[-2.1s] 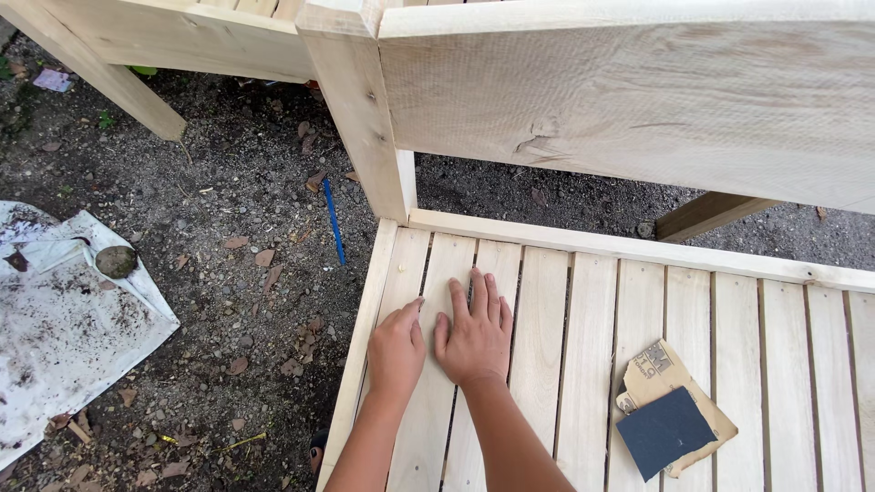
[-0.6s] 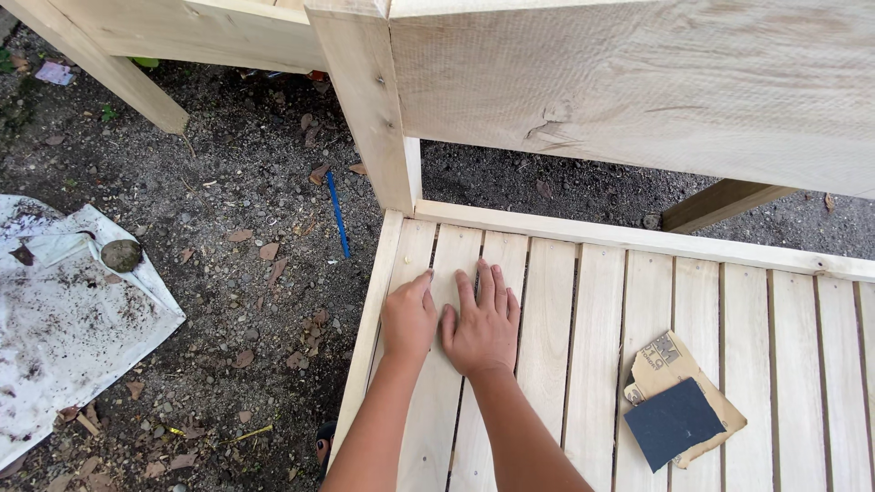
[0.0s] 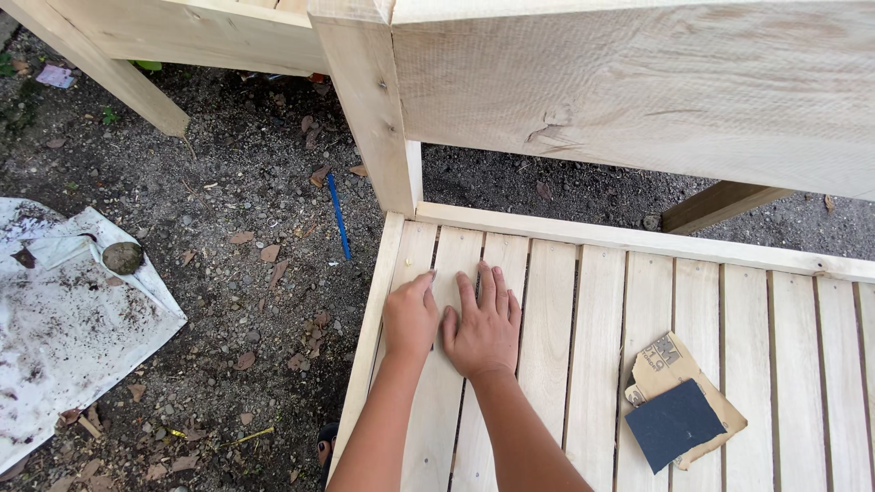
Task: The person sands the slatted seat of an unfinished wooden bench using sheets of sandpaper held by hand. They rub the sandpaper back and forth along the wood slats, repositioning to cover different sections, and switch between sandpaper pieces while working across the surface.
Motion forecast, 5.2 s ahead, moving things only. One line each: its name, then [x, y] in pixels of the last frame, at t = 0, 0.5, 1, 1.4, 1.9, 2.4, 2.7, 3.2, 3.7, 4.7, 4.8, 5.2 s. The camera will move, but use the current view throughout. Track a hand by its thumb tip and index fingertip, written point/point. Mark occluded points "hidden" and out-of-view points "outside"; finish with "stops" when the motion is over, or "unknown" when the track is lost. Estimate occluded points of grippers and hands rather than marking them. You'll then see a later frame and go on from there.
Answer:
small folded sandpaper piece, tan back and dark grit: [432, 275] [408, 278] [394, 308] [383, 333] [388, 357] [394, 382] [381, 419] outside outside outside outside outside
left hand: [427, 286]/[432, 271] [402, 293]/[408, 275] [388, 289]/[387, 279] [384, 333]/[381, 333] [382, 386]/[379, 381] [392, 382]/[389, 383] [392, 391]/[388, 391] [344, 488]/[339, 486] outside outside outside [280, 481]/[278, 470]
right hand: [448, 303]/[460, 262] [417, 303]/[431, 263] [394, 317]/[409, 276] [396, 316]/[411, 275] [407, 328]/[419, 288] [413, 365]/[426, 323] [410, 370]/[424, 326] [397, 440]/[412, 387] outside outside/[225, 431] [199, 483]/[208, 422] outside

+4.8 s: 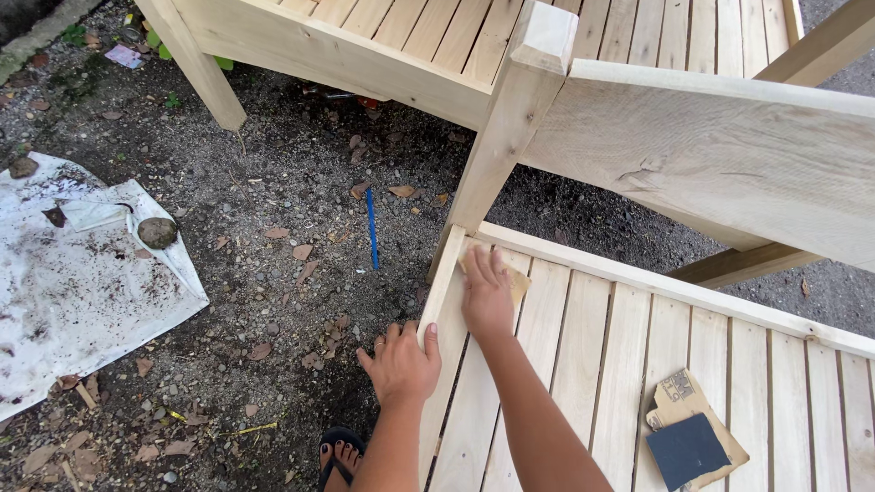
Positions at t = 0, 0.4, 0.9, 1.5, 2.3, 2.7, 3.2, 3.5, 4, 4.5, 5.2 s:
small folded sandpaper piece, tan back and dark grit: [499, 275] [524, 375] [587, 458] [640, 332] [618, 460] [621, 325] [612, 413] [617, 382] [616, 353] outside [589, 483]
dark rectangular sandpaper piece: [688, 451] [688, 451] [688, 451] [688, 451] [688, 451] [688, 451] [711, 491] [725, 442] [709, 436] stops
large torn tan sandpaper sheet with print: [694, 426] [694, 426] [694, 426] [694, 426] [694, 426] [694, 426] [728, 477] [755, 445] [744, 438] stops
left hand: [430, 326]/[412, 327] [434, 314]/[417, 317] [458, 304]/[434, 272] [540, 390]/[532, 347] [530, 406]/[529, 366] [513, 406]/[514, 366] [497, 419]/[491, 377] [506, 408]/[500, 367] [498, 417]/[491, 374] [495, 418]/[489, 373] [490, 416]/[483, 369]
right hand: [453, 251]/[458, 216] [485, 364]/[478, 324] [540, 421]/[535, 379] [594, 289]/[601, 256] [577, 438]/[577, 382] [589, 289]/[593, 257] [580, 383]/[585, 338] [582, 358]/[593, 319] [582, 322]/[591, 286] [548, 466]/[549, 413] [539, 451]/[542, 398]

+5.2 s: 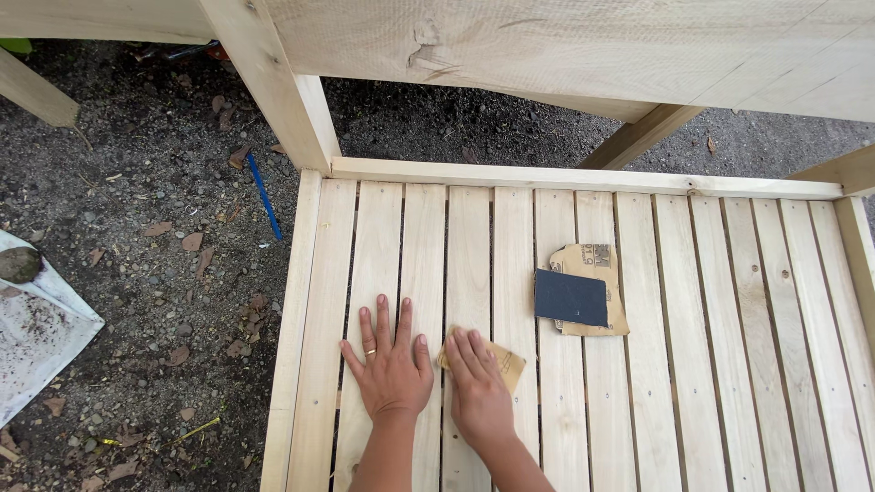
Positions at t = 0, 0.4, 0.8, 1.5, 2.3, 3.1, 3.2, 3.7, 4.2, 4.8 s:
small folded sandpaper piece, tan back and dark grit: [485, 361] [479, 309] [472, 252] [456, 238] [437, 218] [435, 244] [436, 262] [441, 206] [466, 188] [507, 204]
dark rectangular sandpaper piece: [570, 298] [570, 298] [570, 298] [570, 298] [570, 298] [570, 298] [570, 298] [570, 298] [570, 298] [576, 196]
large torn tan sandpaper sheet with print: [588, 290] [588, 290] [588, 290] [588, 290] [588, 290] [588, 290] [588, 290] [588, 290] [588, 290] [586, 190]
left hand: [419, 338]/[404, 300] [411, 332]/[397, 294] [403, 331]/[388, 292] [391, 326]/[377, 287] [382, 326]/[368, 285] [384, 313]/[371, 273] [385, 312]/[372, 273] [384, 299]/[370, 259] [390, 296]/[376, 258] [392, 291]/[376, 250]
right hand: [442, 349]/[435, 305] [433, 292]/[432, 248] [429, 230]/[430, 184] [414, 208]/[416, 168] [396, 202]/[393, 161] [401, 257]/[397, 221] [398, 266]/[397, 226] [395, 196]/[396, 157] [426, 177]/[428, 143] [470, 197]/[477, 164]

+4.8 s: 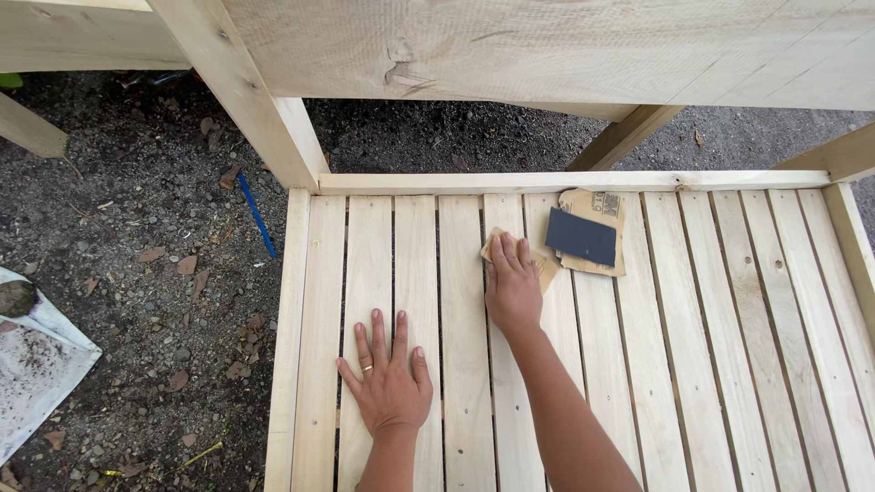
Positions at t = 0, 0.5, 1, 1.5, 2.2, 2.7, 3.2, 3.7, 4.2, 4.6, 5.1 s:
small folded sandpaper piece, tan back and dark grit: [521, 261] [561, 414] [556, 279] [613, 456] [590, 327] [546, 303] [531, 266] [536, 260] [550, 252] [532, 253] [532, 260]
dark rectangular sandpaper piece: [581, 236] [613, 221] stops
large torn tan sandpaper sheet with print: [591, 231] [612, 237] stops
left hand: [417, 346]/[400, 309] [418, 349]/[400, 311] [421, 347]/[403, 307] [560, 447]/[521, 387] [576, 351]/[594, 320] [558, 320]/[571, 286] [550, 286]/[565, 266] [561, 283]/[563, 284] [561, 261]/[565, 264] [539, 267]/[541, 271] [553, 291]/[549, 293]
right hand: [485, 257]/[490, 224] [528, 415]/[525, 373] [515, 269]/[521, 232] [630, 445]/[599, 421] [646, 349]/[659, 310] [604, 312]/[635, 291] [593, 296]/[625, 276] [588, 292]/[620, 273] [585, 295]/[617, 277] stops

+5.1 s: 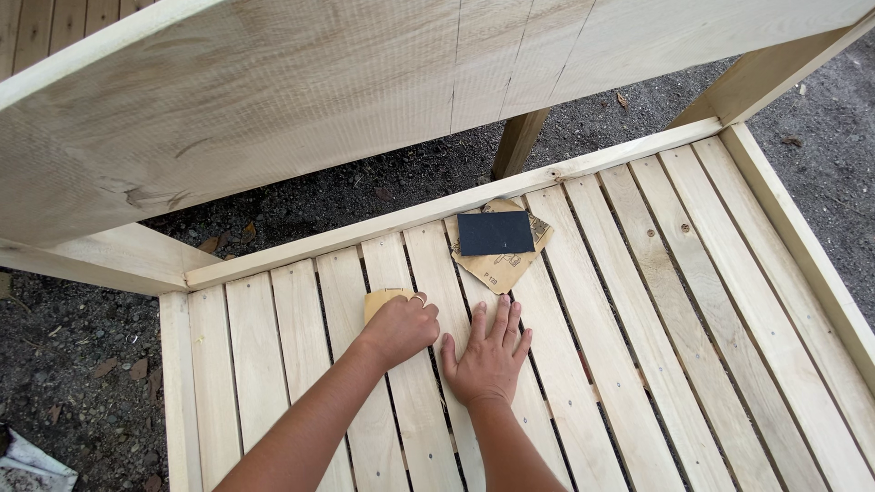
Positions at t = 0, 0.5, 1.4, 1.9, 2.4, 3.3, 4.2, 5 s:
small folded sandpaper piece, tan back and dark grit: [391, 307] [395, 316] [385, 300] [397, 323] [389, 315] [390, 313] [394, 302] [404, 329]
left hand: [419, 334]/[417, 336] [410, 336]/[414, 338] [403, 324]/[409, 326] [406, 345]/[414, 347] stops

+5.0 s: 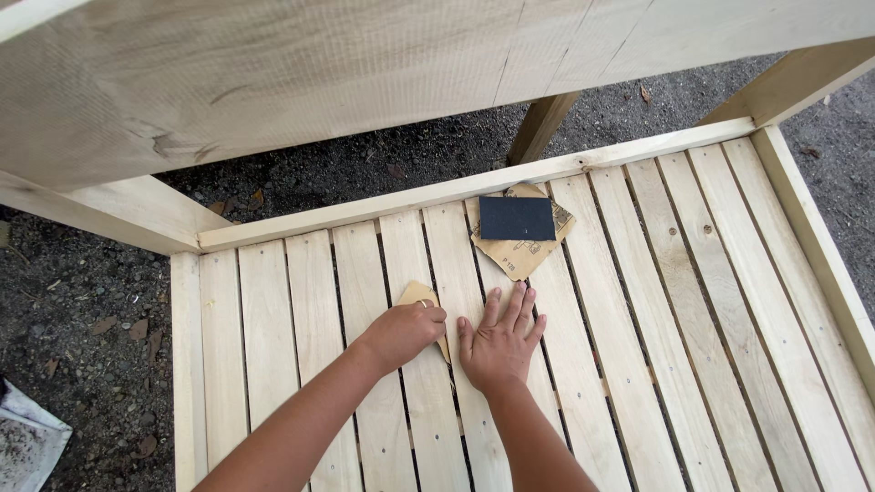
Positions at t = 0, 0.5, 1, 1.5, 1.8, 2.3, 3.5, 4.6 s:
small folded sandpaper piece, tan back and dark grit: [421, 303] [411, 256] [427, 306] [430, 323] [437, 347] [425, 301] stops
left hand: [420, 316]/[427, 322] [421, 297]/[430, 299] [426, 316]/[432, 322] [434, 357]/[440, 360] [442, 373]/[447, 377] [433, 349]/[444, 348] [433, 331]/[441, 334] [437, 324]/[444, 329]

